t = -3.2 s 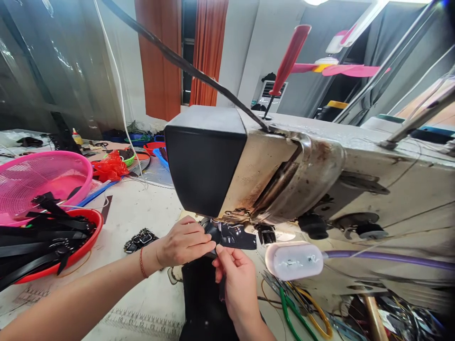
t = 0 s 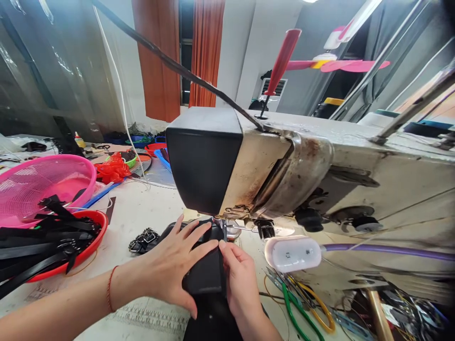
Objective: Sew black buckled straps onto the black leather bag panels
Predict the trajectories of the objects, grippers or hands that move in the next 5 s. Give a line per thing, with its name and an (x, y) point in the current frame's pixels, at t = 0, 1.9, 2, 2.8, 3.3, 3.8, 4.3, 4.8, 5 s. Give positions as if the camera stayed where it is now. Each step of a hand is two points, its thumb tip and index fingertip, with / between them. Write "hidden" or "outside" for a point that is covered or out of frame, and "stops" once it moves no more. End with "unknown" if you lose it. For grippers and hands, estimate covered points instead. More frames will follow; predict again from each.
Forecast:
black leather bag panel with buckled strap: (202, 263) (228, 281) (230, 279) (231, 280) (232, 264) (230, 256) (227, 250) (226, 244) (226, 242)
left hand: (199, 316)/(219, 243) (230, 316)/(220, 237) (233, 323)/(221, 236) (209, 304)/(226, 286) (209, 275)/(228, 255) (208, 255)/(229, 246) (210, 237)/(225, 240) (225, 282)/(226, 252) (219, 265)/(224, 251)
right hand: (221, 243)/(216, 251) (238, 247)/(228, 247) (239, 246)/(230, 247) (250, 275)/(245, 270) (245, 250)/(238, 244) unknown

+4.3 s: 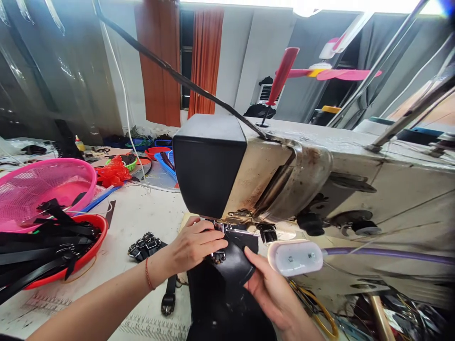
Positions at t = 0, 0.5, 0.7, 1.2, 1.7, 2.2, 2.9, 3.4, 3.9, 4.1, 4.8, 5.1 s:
black leather bag panel with buckled strap: (229, 254) (229, 247) (229, 245) (223, 240) (217, 235) (210, 219) (169, 202) (152, 208) stops
black leather bag panel: (217, 303) (217, 303) (217, 303) (217, 303) (217, 303) (217, 303) (217, 303) (222, 326) (228, 300) (228, 293) (228, 274) (229, 276)
left hand: (211, 240)/(226, 244) (226, 286)/(228, 256) (221, 270)/(225, 255) (212, 257)/(216, 259) (215, 238)/(221, 237) (213, 231)/(218, 232) (156, 207)/(165, 197) (209, 279)/(200, 271) (222, 253)/(224, 242) (222, 248)/(222, 238) (228, 243)/(226, 230) (227, 243)/(225, 229)

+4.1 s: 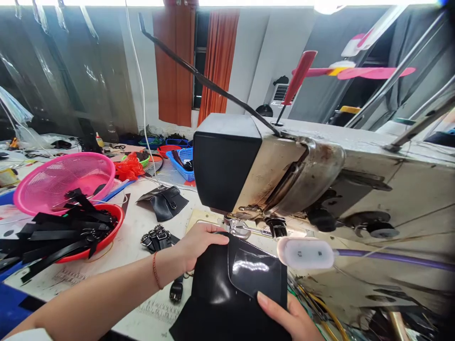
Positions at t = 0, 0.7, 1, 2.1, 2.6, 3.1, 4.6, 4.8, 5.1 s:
black leather bag panel: (237, 281) (237, 266) (238, 269) (239, 264) (236, 262) (231, 256) (231, 245) stops
black buckled strap: (177, 286) (177, 286) (177, 286) (177, 286) (177, 286) (177, 286) (177, 286) (175, 276) (180, 255)
left hand: (231, 242)/(231, 234) (238, 238)/(235, 226) (236, 238)/(234, 226) (234, 236)/(228, 219) (231, 235)/(231, 219) (219, 219)/(222, 213) (172, 258)/(174, 259) (181, 258)/(183, 246) (182, 242)/(185, 239)
right hand: (260, 288)/(247, 277) (264, 267)/(254, 263) (264, 268)/(258, 259) (262, 256)/(255, 251) (258, 247)/(251, 242) (250, 246)/(247, 237) unknown

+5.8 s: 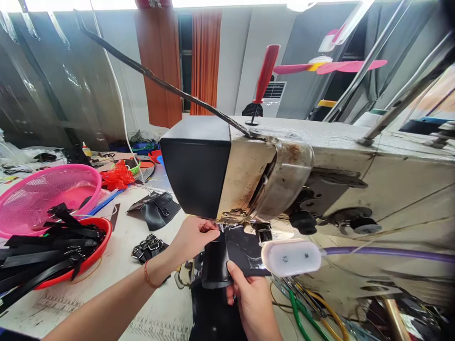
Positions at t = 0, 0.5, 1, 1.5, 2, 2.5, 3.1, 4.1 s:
black leather bag panel: (231, 253) (230, 253) (230, 254) (229, 254) (228, 250) (231, 248) (229, 244) (228, 234)
black buckled strap: (199, 244) (199, 244) (198, 252) (197, 257) (201, 241) (213, 245) (209, 237) (212, 233)
left hand: (219, 232)/(219, 237) (218, 231)/(219, 235) (219, 230)/(223, 230) (219, 229)/(221, 231) (215, 224)/(219, 225) (207, 262)/(220, 257) (210, 257)/(218, 257) (211, 241)/(221, 242)
right hand: (228, 258)/(230, 280) (227, 258)/(227, 272) (225, 258)/(227, 277) (224, 259)/(222, 282) (222, 253)/(220, 272) (222, 250)/(223, 249) (221, 253)/(225, 253) (226, 243)/(232, 244)

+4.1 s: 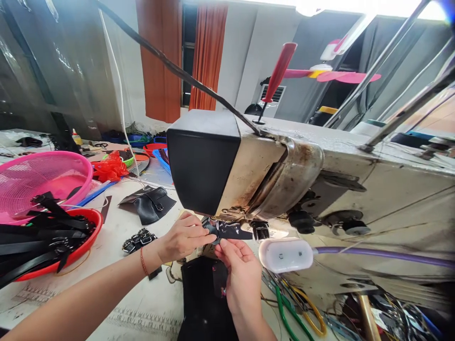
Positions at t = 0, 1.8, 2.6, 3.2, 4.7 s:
black leather bag panel: (222, 231) (202, 232) (185, 257) (199, 266) (220, 273)
black buckled strap: (210, 229) (192, 230) (181, 257) hidden (213, 273)
left hand: (206, 237)/(216, 238) (186, 207)/(185, 205) (184, 242)/(165, 214) (191, 306)/(214, 247) (228, 314)/(216, 238)
right hand: (222, 240)/(226, 241) (212, 254)/(213, 250) (215, 245)/(211, 254) (217, 243)/(212, 246) (229, 256)/(218, 251)

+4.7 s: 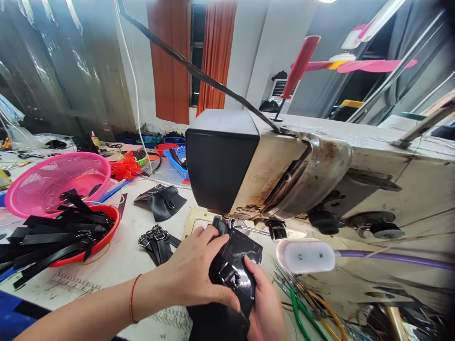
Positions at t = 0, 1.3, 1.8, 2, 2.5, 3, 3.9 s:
black leather bag panel: (233, 270) (243, 277) (245, 262) (243, 255) (239, 253) (238, 247) (232, 232)
black buckled strap: (226, 270) (234, 280) (234, 263) (231, 253) (227, 246) (222, 226) hidden
left hand: (242, 310)/(229, 236) (221, 289)/(239, 259) (221, 262)/(237, 249) (218, 250)/(237, 244) (223, 251)/(236, 240) (216, 248)/(231, 243) (221, 241)/(225, 242)
right hand: (242, 254)/(231, 249) (257, 252)/(243, 253) (258, 237)/(247, 236) unknown

